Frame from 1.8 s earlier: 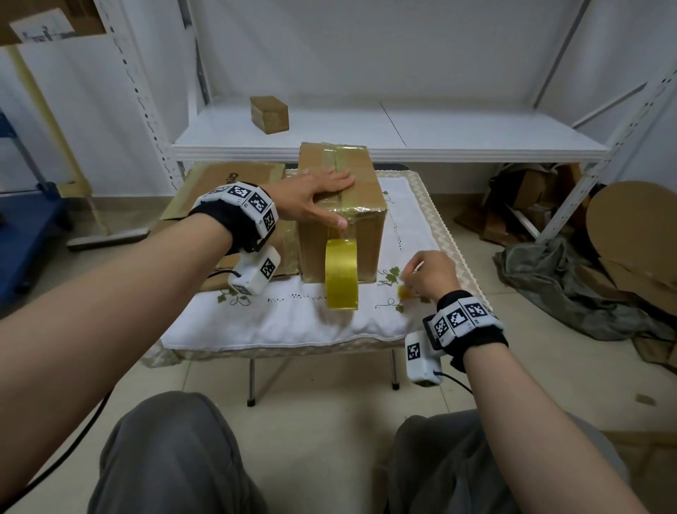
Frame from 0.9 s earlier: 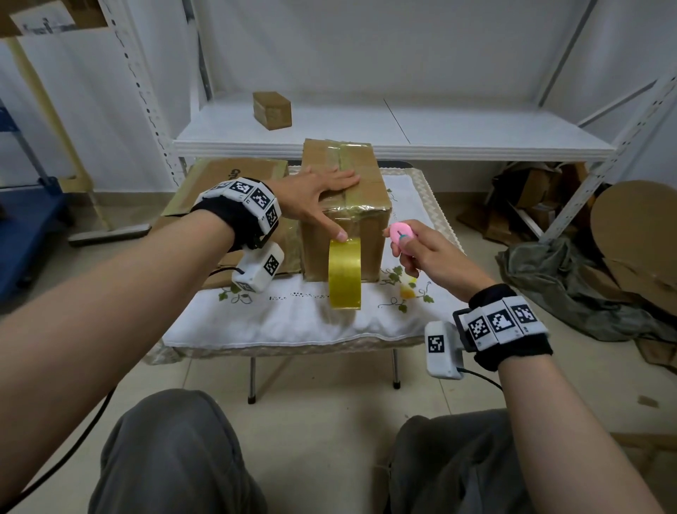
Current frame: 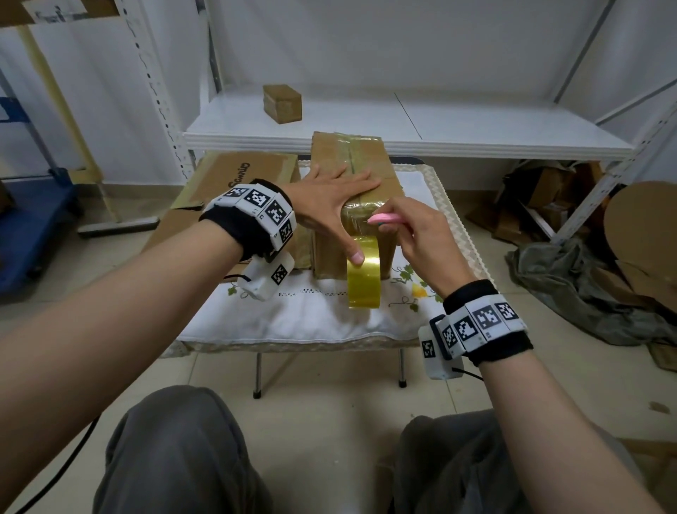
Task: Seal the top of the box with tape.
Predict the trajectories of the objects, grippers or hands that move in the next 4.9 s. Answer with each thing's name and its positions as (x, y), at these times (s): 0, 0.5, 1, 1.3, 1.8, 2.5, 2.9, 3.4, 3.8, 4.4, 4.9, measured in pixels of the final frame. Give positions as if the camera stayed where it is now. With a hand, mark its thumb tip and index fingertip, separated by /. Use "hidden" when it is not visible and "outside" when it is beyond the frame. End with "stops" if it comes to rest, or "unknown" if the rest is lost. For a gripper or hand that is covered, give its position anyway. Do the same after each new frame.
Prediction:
plain brown cardboard box: (355, 205) (356, 204) (356, 204) (356, 205) (357, 204) (355, 206) (354, 205) (339, 197) (345, 181) (410, 122) (416, 128)
yellow tape roll: (364, 272) (363, 271) (365, 271) (362, 271) (360, 275) (450, 242) (427, 251) (435, 246) stops
small pink cutter: (385, 219) (439, 243) hidden hidden hidden (419, 275) stops
left hand: (362, 259)/(378, 178) (363, 260)/(379, 180) (363, 258)/(379, 179) (376, 230)/(380, 181) (376, 230)/(379, 181) (375, 217)/(378, 183) (369, 227)/(377, 178) (345, 193)/(349, 157) (355, 158)/(366, 129) (373, 135)/(350, 80) (402, 167)/(373, 168)
right hand: (395, 223)/(377, 219) (431, 243)/(430, 244) (389, 221)/(384, 270) (360, 275)/(359, 283) (361, 279)/(359, 286) (436, 233)/(442, 244) (414, 238)/(430, 230) (397, 203)/(388, 235) (394, 206)/(378, 211) (455, 143)/(452, 136) (433, 142)/(443, 113)

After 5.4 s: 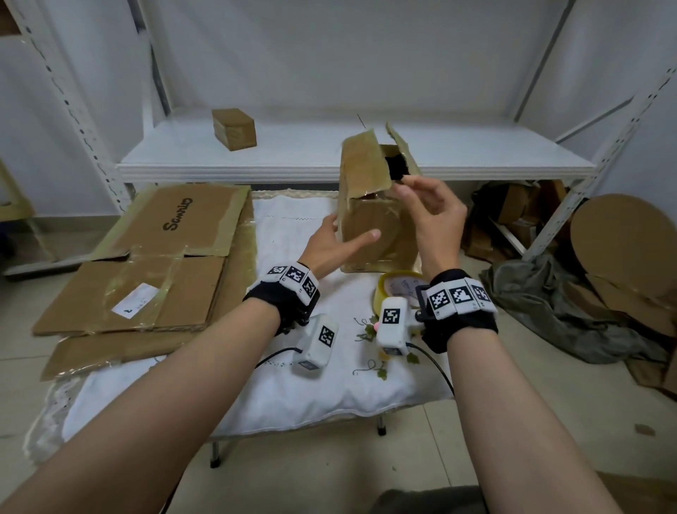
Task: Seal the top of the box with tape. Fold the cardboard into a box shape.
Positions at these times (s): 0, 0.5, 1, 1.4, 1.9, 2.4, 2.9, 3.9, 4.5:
Sanrio cardboard box with white label: (157, 254) (157, 254) (157, 254) (157, 254) (154, 260) (149, 258) (211, 259) (245, 242) (271, 249)
left hand: (374, 233)/(340, 217) (375, 249)/(344, 199) (372, 254)/(343, 212) (270, 253)/(269, 252) (152, 295)/(160, 305) (141, 302)/(139, 306) (124, 287)/(116, 289) (183, 261)/(174, 254) (236, 289)/(222, 260)
right hand: (400, 191)/(406, 180) (411, 196)/(416, 193) (418, 219)/(418, 219) (339, 232)/(341, 238) (208, 303)/(201, 310) (184, 304)/(187, 304) (275, 261)/(273, 264) (310, 303)/(339, 260) (312, 252)/(261, 207)

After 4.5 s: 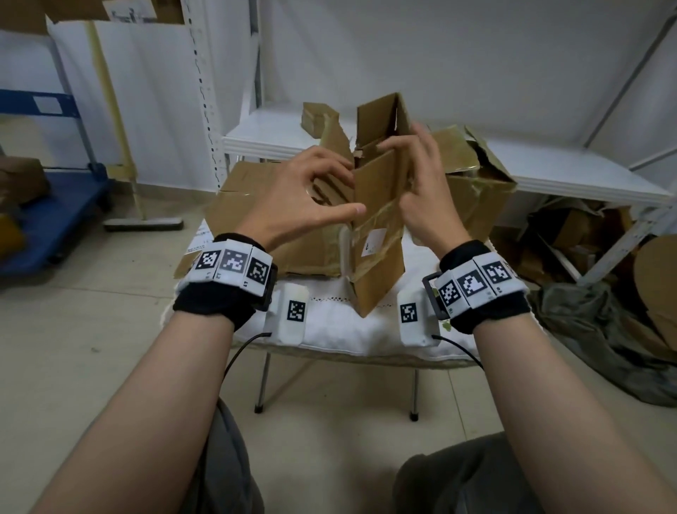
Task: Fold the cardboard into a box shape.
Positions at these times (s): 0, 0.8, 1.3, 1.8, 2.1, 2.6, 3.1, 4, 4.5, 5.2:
Sanrio cardboard box with white label: (365, 203) (379, 205) (388, 199) (393, 201) (379, 209) (390, 211) (397, 214) (387, 218) (383, 221) (378, 230)
left hand: (364, 205)/(351, 186) (371, 233)/(347, 199) (357, 187)/(316, 155) (356, 176)/(312, 161) (342, 179)/(317, 165) (369, 192)/(328, 159) (367, 190)/(343, 153) (350, 126)/(358, 93) (345, 135)/(362, 121) (397, 159)/(380, 143)
right hand: (411, 200)/(381, 154) (410, 218)/(401, 169) (430, 180)/(436, 160) (456, 173)/(450, 176) (447, 185)/(458, 157) (468, 187)/(462, 163) (466, 191)/(525, 141) (450, 216)/(469, 153) (444, 198)/(465, 150) (406, 206)/(403, 184)

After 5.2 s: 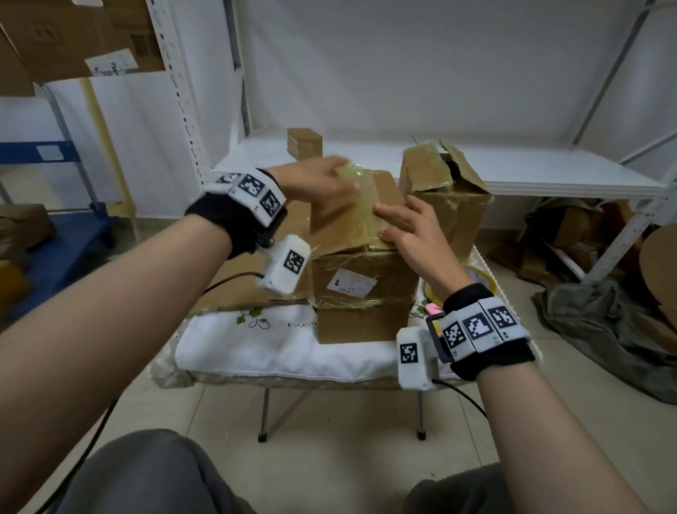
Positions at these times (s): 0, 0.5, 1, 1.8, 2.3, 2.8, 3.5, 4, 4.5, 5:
Sanrio cardboard box with white label: (360, 251) (343, 249) (313, 245) (356, 228) (362, 256) (358, 257) (358, 257) (358, 256) (356, 264) (354, 269)
left hand: (363, 186)/(349, 170) (388, 193)/(348, 191) (316, 186)/(316, 216) (300, 252)/(316, 259) (317, 205)/(326, 181) (328, 260)/(309, 251) (337, 246)/(313, 195) (360, 202)/(316, 154) (351, 262)/(343, 225) (345, 207)/(307, 187)
right hand: (377, 231)/(374, 208) (388, 210)/(381, 187) (351, 222)/(346, 244) (404, 218)/(392, 211) (406, 251)/(396, 203) (433, 257)/(419, 234) (395, 269)/(390, 231) (396, 271)/(389, 234) (371, 258)/(393, 198) (361, 267)/(368, 245)

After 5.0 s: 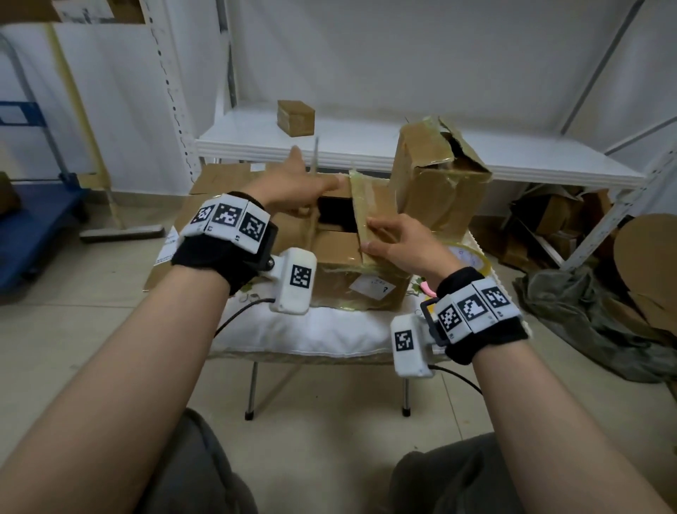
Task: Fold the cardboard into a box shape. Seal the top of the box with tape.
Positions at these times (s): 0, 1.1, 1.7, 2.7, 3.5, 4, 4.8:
yellow tape roll: (465, 262) (445, 204) (371, 192) (374, 217) (377, 205) (375, 204) (376, 163)
left hand: (348, 176)/(305, 155) (386, 252)/(370, 207) (380, 217)/(345, 162) (339, 203)/(340, 188) (337, 191)/(349, 174) (338, 192)/(336, 179) (352, 123)/(350, 115)
right hand: (360, 240)/(367, 219) (469, 220)/(459, 208) (406, 216)/(394, 201) (378, 242)/(378, 227) (384, 205)/(391, 203) (370, 204)/(386, 214) (368, 187)/(378, 179)

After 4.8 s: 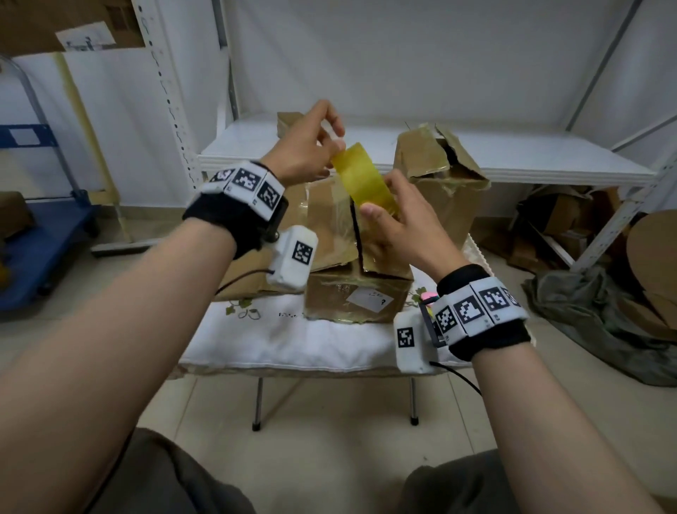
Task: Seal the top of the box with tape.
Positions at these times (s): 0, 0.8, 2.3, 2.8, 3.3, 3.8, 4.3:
yellow tape roll: (365, 180) (360, 183) (341, 190) (340, 192) (348, 192) stops
left hand: (342, 139)/(340, 132) (350, 145)/(349, 148) (332, 150)/(328, 160) (337, 161)/(338, 157) (340, 178)/(344, 174) (341, 169)/(344, 167) (340, 171)/(340, 172)
right hand: (359, 203)/(370, 194) (348, 214)/(359, 187) (341, 235)/(352, 211) (338, 243)/(344, 214) (351, 222)/(350, 204) (348, 220)/(349, 194) (345, 212)/(351, 200)

